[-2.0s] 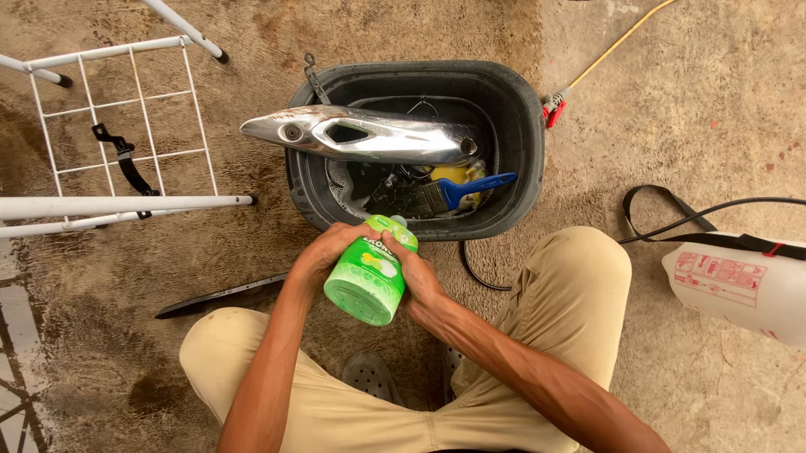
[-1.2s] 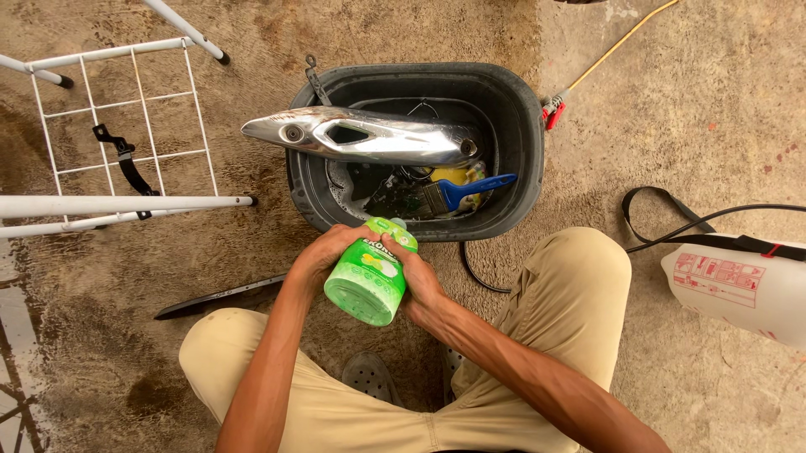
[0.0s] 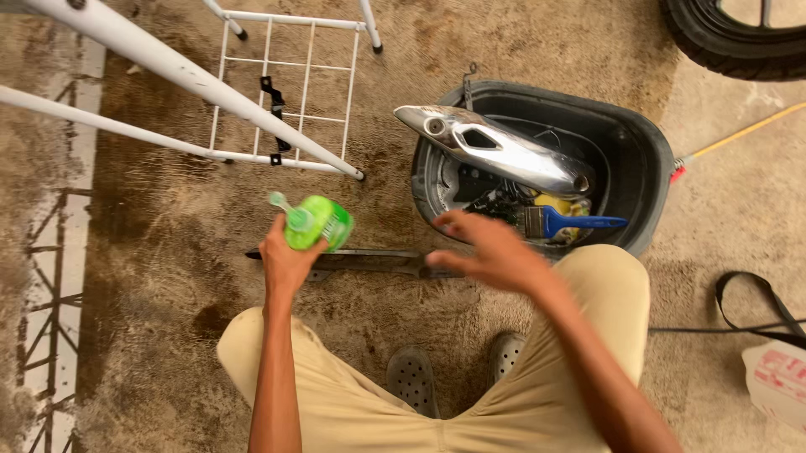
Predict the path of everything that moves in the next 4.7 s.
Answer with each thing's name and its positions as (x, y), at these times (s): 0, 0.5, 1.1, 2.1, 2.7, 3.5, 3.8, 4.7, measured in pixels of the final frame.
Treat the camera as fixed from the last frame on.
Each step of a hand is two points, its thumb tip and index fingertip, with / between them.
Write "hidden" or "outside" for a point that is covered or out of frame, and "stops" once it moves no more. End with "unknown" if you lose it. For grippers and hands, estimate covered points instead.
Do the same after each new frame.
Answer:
green dish soap bottle: (315, 225) (298, 207) (307, 215) stops
blue-handled paintbrush: (559, 221) (547, 213) (505, 215) (489, 222) (484, 214) (489, 201) (487, 218) (489, 217)
left hand: (326, 240)/(304, 219) (313, 216)/(285, 217) (368, 268)/(343, 271) (449, 202)/(453, 193) (453, 189)/(451, 169) (452, 186)/(455, 160) (458, 190)/(454, 166) (456, 189)/(453, 183)
right hand: (431, 258)/(438, 221) (566, 228)/(577, 202) (499, 218)/(503, 216) (487, 211)/(492, 224) (480, 212)/(484, 214) (484, 209)/(489, 218) (485, 207)/(485, 214) (489, 202)/(488, 205)

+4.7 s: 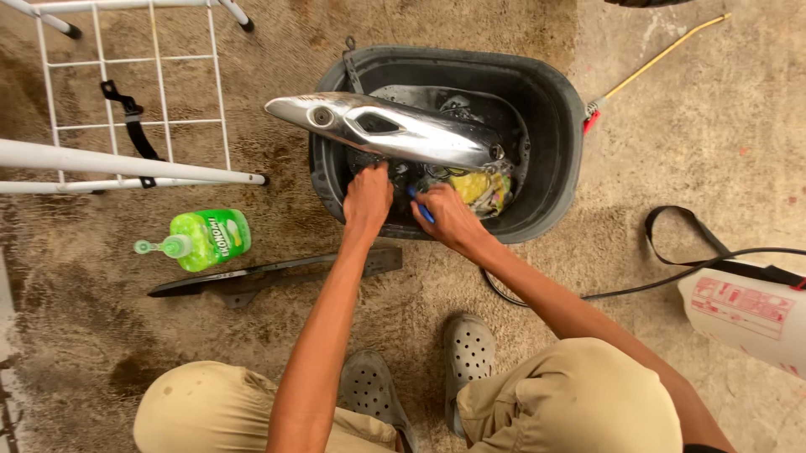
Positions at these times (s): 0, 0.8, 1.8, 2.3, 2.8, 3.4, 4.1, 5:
blue-handled paintbrush: (419, 205) (426, 187) (424, 191) (426, 190) (433, 189) (428, 200) (428, 183) (442, 202)
chrome exhaust heat shield: (389, 130) (389, 130) (389, 130) (389, 130) (389, 130) (389, 130) (403, 81) (421, 73)
left hand: (384, 180)/(380, 174) (384, 184)/(378, 180) (380, 188)/(378, 173) (392, 183)/(382, 185) (375, 193)/(378, 181) (393, 179)/(382, 172) (408, 78)/(411, 91) (437, 93)/(418, 87)
right hand: (416, 190)/(417, 193) (419, 190)/(419, 196) (421, 186)/(424, 194) (425, 192)/(425, 192) (430, 194)/(430, 191) (429, 208)/(429, 196) (444, 176)/(436, 149) (434, 206)/(434, 197)

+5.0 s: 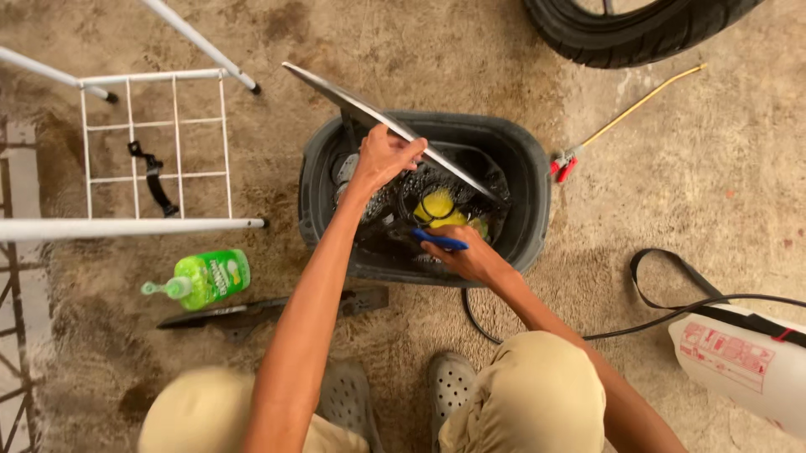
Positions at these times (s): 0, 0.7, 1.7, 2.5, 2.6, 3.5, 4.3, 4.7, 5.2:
blue-handled paintbrush: (428, 238) (477, 246) (440, 237) (504, 235) (475, 209) (473, 201) (446, 224) (442, 223) (454, 227)
chrome exhaust heat shield: (393, 130) (418, 142) stops
black wire cup holder: (424, 195) (441, 215) (401, 213) (423, 198) (420, 193) (424, 188) (414, 181) (420, 184) (413, 167)
left hand: (418, 140)/(401, 136) (429, 207)/(404, 214) (382, 202)/(371, 188) (402, 178)/(428, 194) (400, 181)/(429, 202) (399, 174)/(433, 187) (378, 166)/(427, 176) (410, 192)/(407, 158) (380, 168)/(418, 149)
right hand: (421, 242)/(421, 234) (469, 253)/(472, 244) (436, 243)/(440, 243) (494, 218)/(492, 213) (465, 208)/(468, 202) (456, 192)/(458, 195) (439, 218)/(442, 208) (436, 221)/(440, 215) (444, 212)/(445, 213)

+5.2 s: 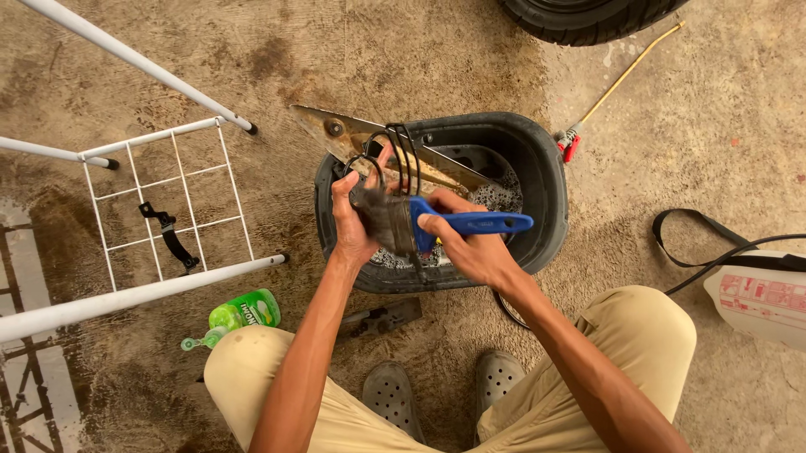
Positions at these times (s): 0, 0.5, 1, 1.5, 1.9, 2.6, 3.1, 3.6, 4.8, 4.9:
blue-handled paintbrush: (435, 223) (439, 195) (447, 217) (428, 224) (453, 207) (461, 235) (433, 254) (423, 251) (447, 240) (435, 242)
black wire cup holder: (382, 174) (392, 182) (387, 173) (394, 173) (377, 170) (346, 150) (353, 167) (330, 158) (368, 148) (360, 145)
left hand: (351, 179)/(387, 150) (368, 178)/(396, 168) (370, 182)/(381, 147) (400, 195)/(382, 147) (366, 179)/(380, 149) (355, 164)/(378, 174) (327, 174)/(359, 198) (317, 177)/(351, 194) (380, 179)/(398, 178) (377, 176)/(396, 179)
right hand: (421, 211)/(424, 211) (425, 205)/(425, 199) (434, 213)/(437, 211) (418, 217)/(425, 212) (445, 205)/(448, 194) (434, 227)/(428, 196) (414, 247)/(404, 222) (417, 246)/(404, 223) (426, 237)/(420, 210) (421, 240)/(415, 215)

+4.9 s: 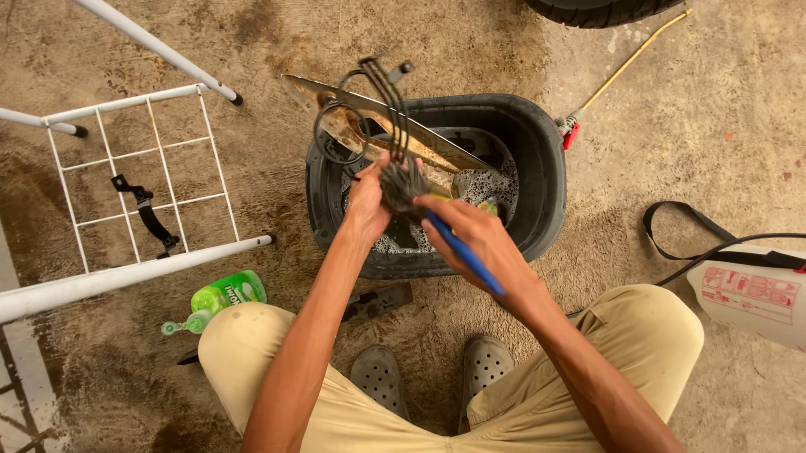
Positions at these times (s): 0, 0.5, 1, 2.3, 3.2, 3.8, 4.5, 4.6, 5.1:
blue-handled paintbrush: (440, 228) (450, 222) (438, 218) (449, 209) (430, 218) (485, 196) (508, 180) (512, 177) (518, 179)
black wire cup holder: (364, 122) (354, 128) (353, 123) (317, 126) (338, 122) (391, 125) (432, 160) (433, 165) (368, 135)
left hand: (380, 157)/(400, 161) (375, 154)/(394, 164) (372, 151)/(393, 162) (335, 141)/(360, 150) (363, 151)/(361, 138) (406, 160)/(388, 153) (422, 166)/(415, 181) (421, 169)/(424, 186) (378, 159)/(401, 162)
right hand: (426, 225)/(420, 199) (433, 221)/(426, 192) (430, 225)/(425, 198) (432, 203)/(435, 182) (414, 215)/(412, 187) (459, 174)/(458, 155) (479, 163)/(472, 151) (480, 159)/(477, 146) (506, 168)/(504, 149)

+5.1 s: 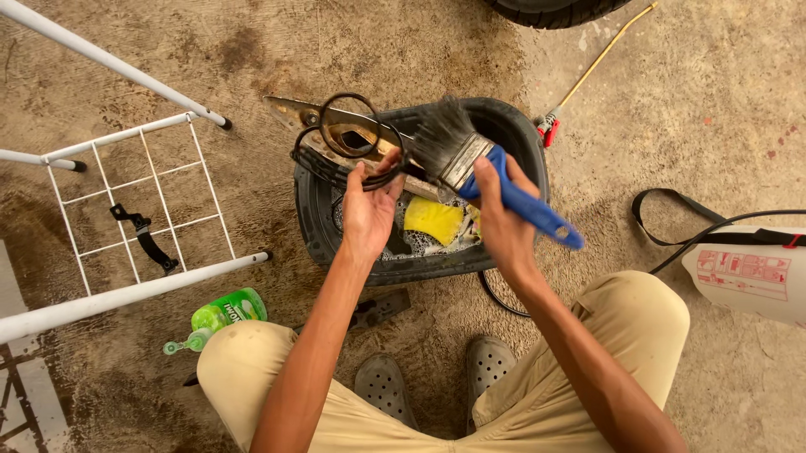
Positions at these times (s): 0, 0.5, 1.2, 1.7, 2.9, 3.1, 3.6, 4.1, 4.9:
blue-handled paintbrush: (494, 175) (448, 211) (504, 188) (473, 198) (457, 214) (426, 225) (471, 204) (463, 206) (480, 195)
black wire cup holder: (349, 145) (340, 155) (304, 137) (305, 141) (346, 143) (352, 145) (354, 144) (371, 155) (377, 159)
left hand: (361, 167)/(384, 168) (370, 173)/(387, 173) (348, 157)/(346, 169) (329, 160)/(329, 178) (359, 163)/(374, 169) (357, 168)/(377, 166) (359, 171)/(382, 176) (364, 165)/(354, 151) (361, 167)/(358, 165)
right hand: (480, 165)/(479, 147) (433, 189)/(439, 169) (494, 166)/(499, 152) (457, 191)/(466, 173) (441, 201)/(455, 180) (424, 209)/(431, 190) (460, 184)/(465, 167) (451, 192)/(458, 171) (463, 178)/(471, 163)

